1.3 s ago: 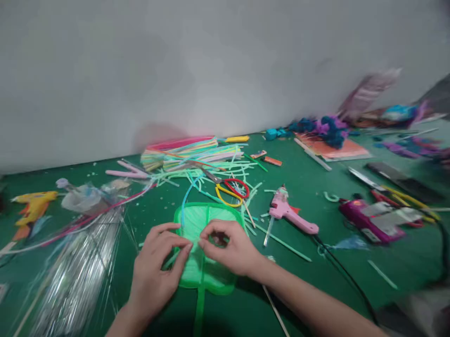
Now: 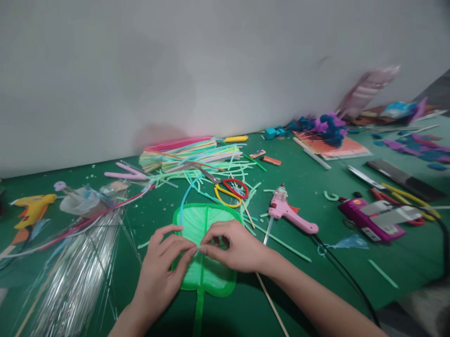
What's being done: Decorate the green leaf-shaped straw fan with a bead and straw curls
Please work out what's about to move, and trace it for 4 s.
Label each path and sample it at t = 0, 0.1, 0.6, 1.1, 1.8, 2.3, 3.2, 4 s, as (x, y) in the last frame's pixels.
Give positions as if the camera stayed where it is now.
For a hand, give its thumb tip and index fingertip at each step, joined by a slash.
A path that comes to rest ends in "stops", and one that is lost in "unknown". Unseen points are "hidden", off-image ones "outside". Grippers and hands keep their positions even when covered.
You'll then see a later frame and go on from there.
small mint-green straw curl: (198, 249) (199, 249) (199, 251) (199, 248) (198, 247) (150, 210) hidden hidden
left hand: (192, 249)/(196, 250) (192, 249)/(196, 250) (192, 250)/(198, 252) (191, 249)/(195, 250) (191, 251)/(195, 254) (148, 222)/(145, 216) (169, 157)/(158, 157) (200, 146)/(200, 147)
right hand: (201, 251)/(202, 252) (204, 249)/(203, 252) (206, 254)/(203, 255) (201, 253)/(202, 252) (203, 246)/(206, 251) (205, 239)/(201, 239) (205, 248)/(196, 247) (207, 243)/(198, 242)

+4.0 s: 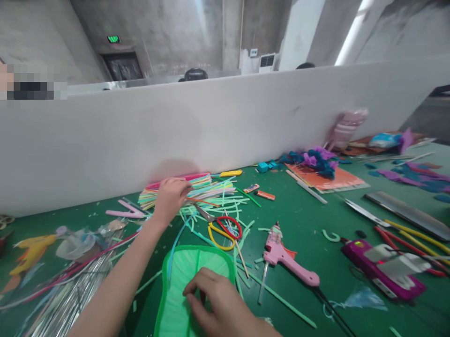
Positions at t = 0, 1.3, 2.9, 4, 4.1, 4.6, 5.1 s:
green leaf-shaped straw fan: (195, 286) (195, 286) (195, 286) (195, 286) (195, 286) (196, 307) (154, 292)
left hand: (192, 188)/(192, 188) outside unknown
right hand: (192, 299)/(183, 297) outside (207, 223)/(200, 220) unknown

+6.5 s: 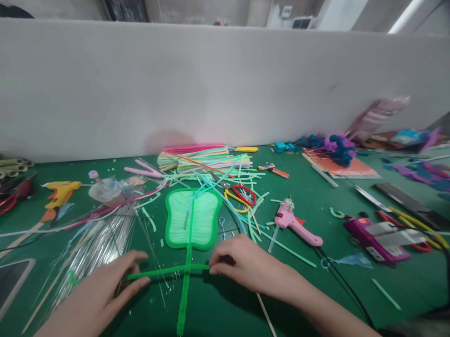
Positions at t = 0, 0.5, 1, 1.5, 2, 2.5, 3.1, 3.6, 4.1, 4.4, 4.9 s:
long teal straw: (236, 214) (236, 214) (236, 214) (236, 214) (236, 214) (236, 214) (240, 216) (224, 270) (232, 261) stops
bright green straw: (169, 271) (123, 267) (202, 231) (194, 212) (212, 201) (204, 186) (222, 178) (227, 179) (249, 205) (251, 207) (242, 215)
scissors with red and yellow handles: (233, 193) (233, 193) (233, 193) (233, 193) (233, 193) (235, 187) (264, 222) (248, 248) (234, 247) stops
left hand: (150, 272)/(151, 257) (178, 242)/(175, 249) (166, 245)/(167, 245) (171, 233)/(168, 232) (192, 228)/(189, 230) (182, 226)/(181, 224) (187, 218)/(183, 213) (193, 209)/(196, 205) (216, 225)/(219, 226) (212, 227)/(215, 229) (211, 226)/(213, 229)
right hand: (211, 269)/(209, 272) (197, 243)/(192, 241) (238, 221)/(234, 218) (277, 214)/(272, 212) (245, 246)/(238, 250) (244, 191)/(246, 187) (298, 247)/(253, 228) (260, 266)/(236, 247) (237, 271)/(225, 250) (239, 281)/(225, 254) (224, 245)/(226, 258)

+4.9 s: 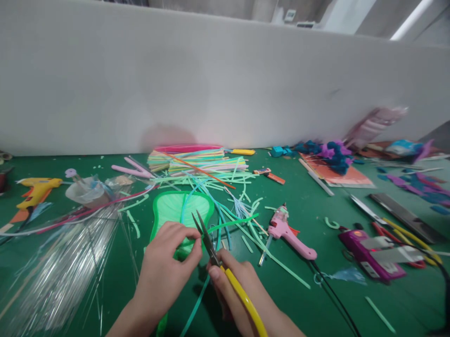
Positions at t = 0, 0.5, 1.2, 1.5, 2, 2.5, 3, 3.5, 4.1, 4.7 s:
bright green straw: (233, 223) (233, 223) (233, 223) (223, 233) (213, 235) (182, 247) (175, 246) (180, 252) (175, 246) (181, 258)
bright green straw offcut: (187, 243) (178, 238) (194, 182) (195, 175) stops
scissors with red and yellow handles: (219, 263) (256, 232) (225, 178) (230, 182) stops
left hand: (197, 238)/(199, 242) (191, 229)/(192, 222) (189, 191)/(193, 190) (195, 192)/(197, 186) (167, 221)/(174, 221) (170, 232)/(172, 233) (172, 249)/(170, 253) (182, 261)/(178, 267) (168, 243)/(166, 249) (177, 271)/(173, 280)
right hand: (209, 261)/(213, 273) (231, 259)/(245, 219) (225, 180)/(228, 173) (228, 223)/(226, 213) (222, 229)/(218, 232) (191, 244)/(186, 246) (190, 242)/(183, 242) (190, 243)/(185, 242) (188, 251)/(183, 251) (193, 246)/(187, 251)

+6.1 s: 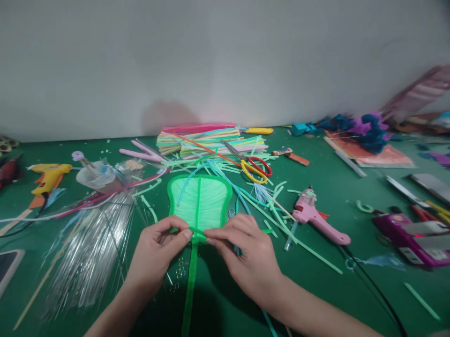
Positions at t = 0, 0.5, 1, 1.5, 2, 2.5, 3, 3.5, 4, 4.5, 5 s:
bright green straw: (199, 237) (205, 248) (199, 238) (206, 237) (203, 237) (206, 237) (208, 240) (205, 234) (203, 240) (206, 238) (204, 242)
left hand: (192, 231)/(188, 235) (203, 252)/(200, 263) (195, 232)/(193, 239) (203, 242)/(201, 242) (198, 237)/(194, 248) (202, 237)/(201, 241) (204, 241)/(200, 251) (199, 237)/(199, 238) (201, 240)/(197, 248) (201, 237)/(199, 243) (204, 242)/(201, 253)
right hand: (212, 234)/(206, 234) (216, 237)/(209, 242) (207, 241)/(203, 242) (222, 225)/(212, 231) (210, 236)/(207, 238) (220, 228)/(211, 233) (215, 235)/(212, 236) (216, 229)/(212, 231) (208, 240)/(207, 242) (213, 234)/(211, 235) (212, 240)/(207, 239)

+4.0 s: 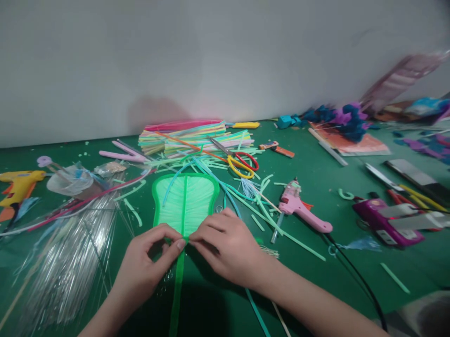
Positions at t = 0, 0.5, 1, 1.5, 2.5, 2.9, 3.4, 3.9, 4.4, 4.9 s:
bright green straw: (186, 241) (189, 238) (188, 243) (184, 235) (182, 238) (181, 237) (180, 243) (193, 235) (197, 235) (200, 241)
left hand: (184, 241)/(182, 250) (184, 238)/(184, 244) (188, 243)/(185, 254) (173, 235)/(174, 238) (174, 259)/(182, 237) (161, 249)/(165, 236) (178, 244)/(179, 250) (190, 235)/(188, 245) (194, 237)/(196, 236) (199, 241)/(195, 252)
right hand: (191, 241)/(191, 242) (196, 234)/(194, 235) (194, 240)/(189, 240) (190, 233)/(188, 235) (187, 233)/(183, 233) (186, 235)/(183, 237) (184, 241)/(181, 241) (200, 232)/(197, 235) (206, 228)/(201, 233) (205, 236)/(202, 240)

